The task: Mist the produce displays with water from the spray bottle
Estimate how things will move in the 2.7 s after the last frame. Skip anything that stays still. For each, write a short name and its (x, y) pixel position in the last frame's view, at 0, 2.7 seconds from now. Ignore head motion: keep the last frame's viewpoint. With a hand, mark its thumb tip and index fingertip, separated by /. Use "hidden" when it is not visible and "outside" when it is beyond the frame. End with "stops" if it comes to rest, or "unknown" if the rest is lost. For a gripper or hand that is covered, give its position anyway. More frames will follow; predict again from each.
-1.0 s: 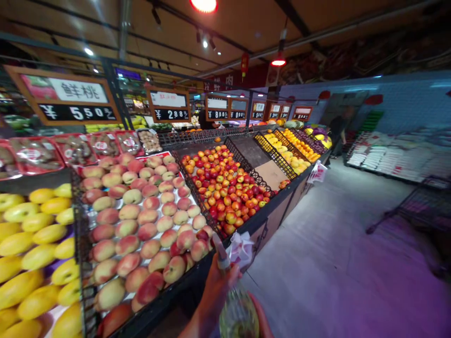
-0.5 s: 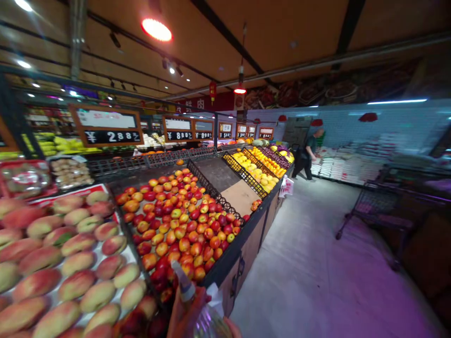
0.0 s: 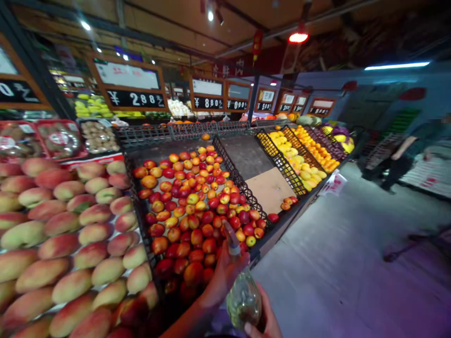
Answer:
clear yellowish spray bottle: (242, 292) (347, 184)
left hand: (247, 254)/(239, 238) (353, 173)/(341, 178)
right hand: (254, 329)/(248, 283) (350, 187)/(337, 185)

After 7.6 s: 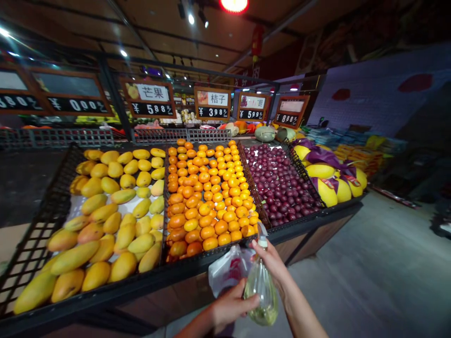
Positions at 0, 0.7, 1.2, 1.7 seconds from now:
clear yellowish spray bottle: (261, 287) (227, 263) (218, 244) (236, 226)
left hand: (259, 299)/(259, 283) (226, 277)/(230, 264) (215, 251)/(217, 245) (232, 231)/(234, 226)
right hand: (252, 239)/(252, 241) (206, 233)/(211, 232) (206, 212)/(209, 213) (226, 195)/(230, 197)

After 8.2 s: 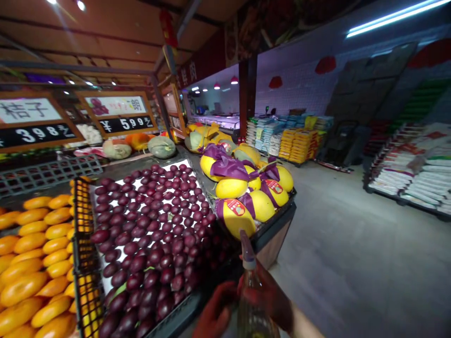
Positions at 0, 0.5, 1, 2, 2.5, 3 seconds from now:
clear yellowish spray bottle: (253, 306) (328, 291) (331, 227) (309, 184) (323, 173) (328, 165)
right hand: (243, 293)/(237, 268) (312, 288)/(284, 247) (317, 231)/(297, 207) (306, 191)/(287, 178) (323, 179)/(307, 170) (324, 169)/(314, 167)

